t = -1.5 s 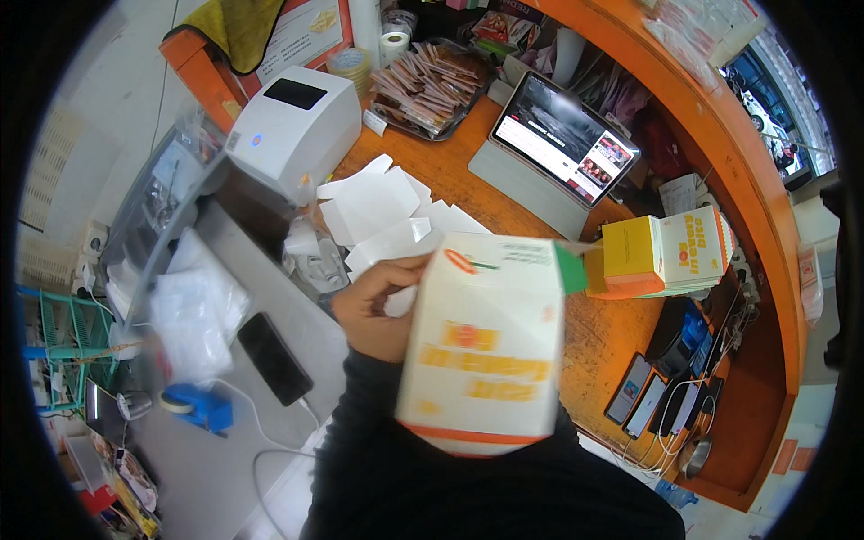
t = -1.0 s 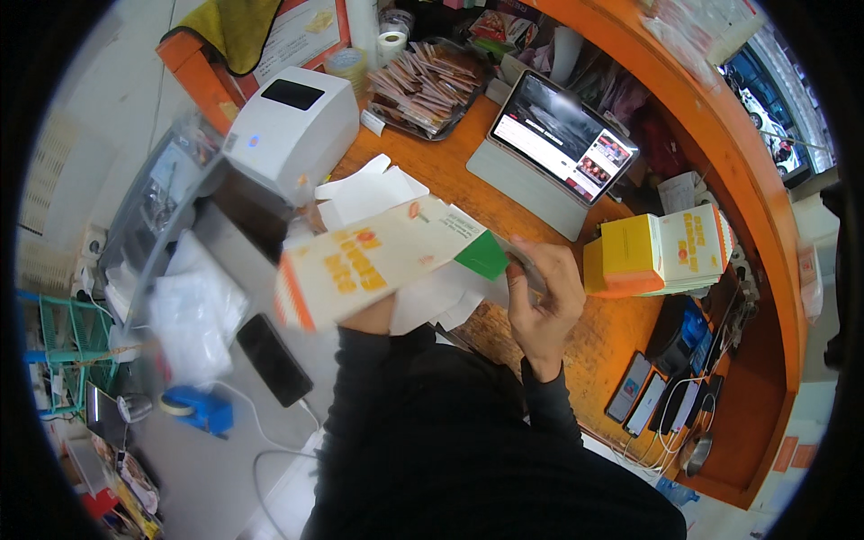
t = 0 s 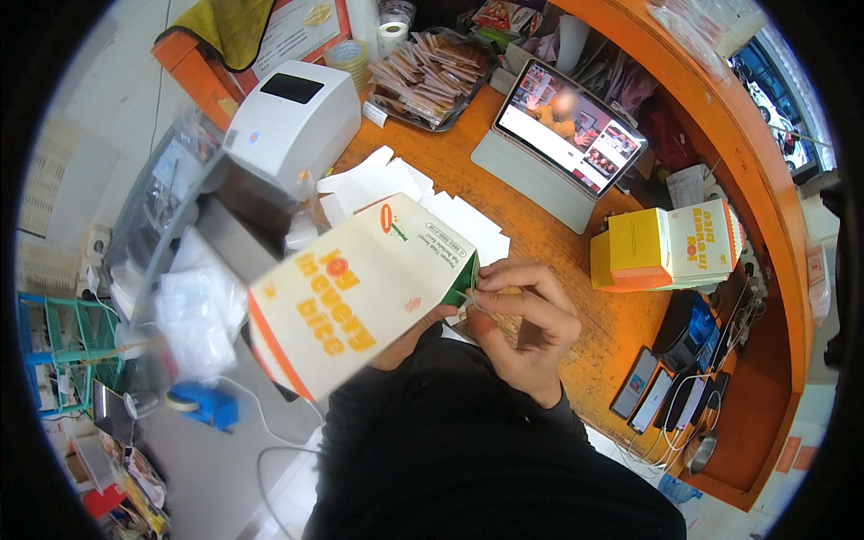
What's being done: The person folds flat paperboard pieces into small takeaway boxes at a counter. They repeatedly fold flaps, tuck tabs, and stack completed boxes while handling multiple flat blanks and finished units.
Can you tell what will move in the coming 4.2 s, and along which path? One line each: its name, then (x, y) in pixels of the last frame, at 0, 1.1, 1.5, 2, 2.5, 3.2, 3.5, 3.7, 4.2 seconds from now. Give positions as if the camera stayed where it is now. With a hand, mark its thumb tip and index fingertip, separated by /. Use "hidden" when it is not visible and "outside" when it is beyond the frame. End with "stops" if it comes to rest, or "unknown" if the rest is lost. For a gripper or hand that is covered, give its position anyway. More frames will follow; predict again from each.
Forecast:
printed paperboard takeaway box: (391, 277) (410, 276) (451, 259) (457, 281) (489, 273) (514, 244) (499, 275) (456, 268) (464, 243)
left hand: (440, 304)/(404, 254) (393, 251)/(391, 234) (368, 286)/(493, 318) (437, 287)/(443, 261) (469, 310)/(463, 295) (456, 293)/(448, 261) (437, 278)/(425, 271) (383, 259)/(373, 262) (464, 298)/(446, 265)
right hand: (470, 313)/(472, 297) (462, 317)/(452, 255) (539, 268)/(530, 228) (508, 272)/(544, 257) (523, 279)/(534, 254) (474, 292)/(476, 262) (456, 302)/(459, 269) (514, 305)/(530, 305) (492, 298)/(475, 280)

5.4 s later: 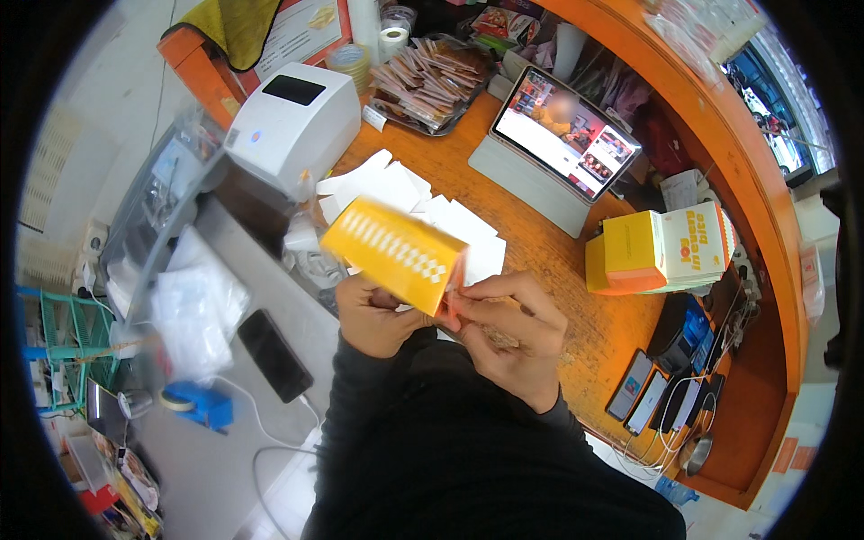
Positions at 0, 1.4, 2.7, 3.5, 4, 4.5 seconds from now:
printed paperboard takeaway box: (402, 256) (625, 235) (640, 257) (669, 243) stops
printed paperboard takeaway box blank: (392, 249) (392, 249) (419, 257) (433, 247) (438, 233) (489, 246)
left hand: (454, 315)/(431, 269) (398, 251)/(371, 212) (421, 332)/(417, 263) (404, 266)/(406, 265) (407, 257)/(405, 246) (471, 313)/(470, 261)
right hand: (466, 318)/(455, 297) (581, 267)/(623, 243) (650, 249)/(662, 244) (678, 250)/(682, 241) (480, 285)/(479, 279) (516, 232)/(513, 222)

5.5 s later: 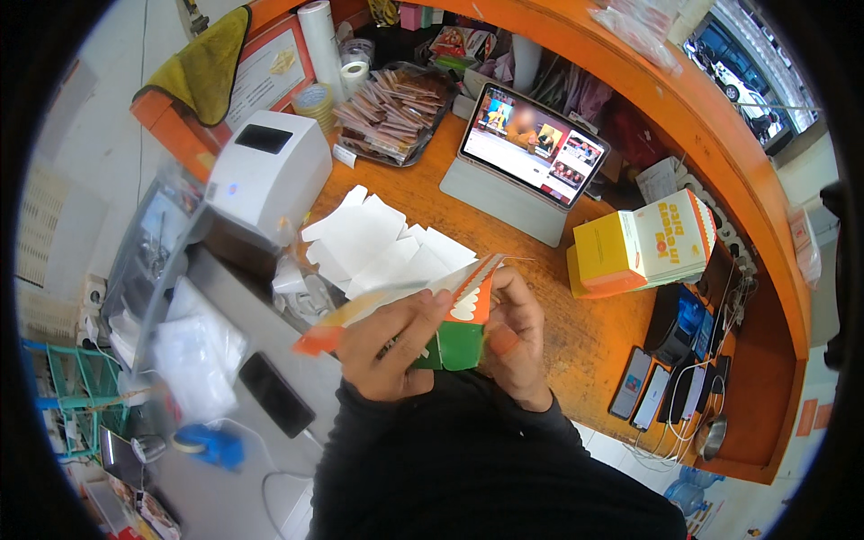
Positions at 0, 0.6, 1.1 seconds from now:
printed paperboard takeaway box blank: (425, 313) (454, 309) (470, 296)
left hand: (422, 344)/(441, 301) (438, 320)/(428, 326) (441, 308)/(436, 302)
right hand: (484, 332)/(473, 302) (440, 323)/(460, 291) (439, 317)/(449, 291)

